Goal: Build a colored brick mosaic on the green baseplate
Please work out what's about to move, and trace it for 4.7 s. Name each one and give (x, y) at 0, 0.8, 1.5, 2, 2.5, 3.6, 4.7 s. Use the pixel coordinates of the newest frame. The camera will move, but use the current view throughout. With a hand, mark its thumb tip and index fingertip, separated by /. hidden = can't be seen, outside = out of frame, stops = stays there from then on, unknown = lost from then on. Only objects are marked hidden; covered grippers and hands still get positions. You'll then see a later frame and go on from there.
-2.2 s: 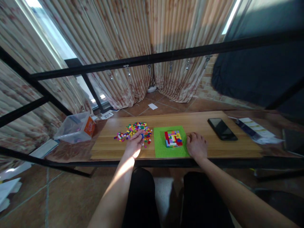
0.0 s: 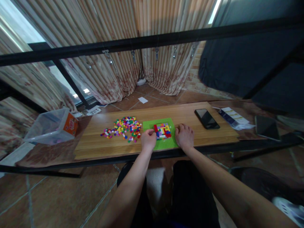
left hand: (155, 133)/(154, 130) (157, 133)/(155, 131) (156, 133)/(156, 134) (158, 133)/(156, 134) (161, 132)/(155, 131) (156, 134)/(156, 130) (130, 146)/(130, 141)

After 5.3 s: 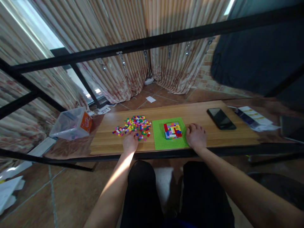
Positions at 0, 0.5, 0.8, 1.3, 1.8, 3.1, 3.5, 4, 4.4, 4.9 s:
small dark blue brick: hidden (161, 135) (165, 133) stops
left hand: (136, 136)/(138, 134) (160, 137)/(162, 135) (163, 134)/(166, 132) (164, 134)/(166, 132) (164, 133)/(166, 131) (142, 142)/(144, 140) (139, 144)/(139, 140) (139, 130)/(139, 126) (137, 126)/(139, 125) (160, 138)/(158, 139)

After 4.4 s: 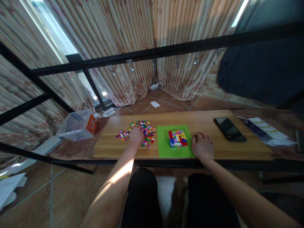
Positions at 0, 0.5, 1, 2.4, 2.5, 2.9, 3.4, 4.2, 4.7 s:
small purple brick: hidden (160, 145) (160, 145) hidden hidden hidden hidden (182, 141) (182, 141)
left hand: (142, 131)/(143, 130) (165, 146)/(163, 146) (162, 147)/(163, 144) (186, 141)/(187, 143) (186, 141)/(187, 143) (185, 143)/(185, 143) (185, 146)/(186, 143) (153, 151)/(153, 144) (149, 143)/(150, 141)

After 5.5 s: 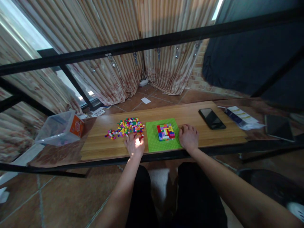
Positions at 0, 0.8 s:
left hand: (142, 138)/(142, 138) (117, 140)/(117, 136)

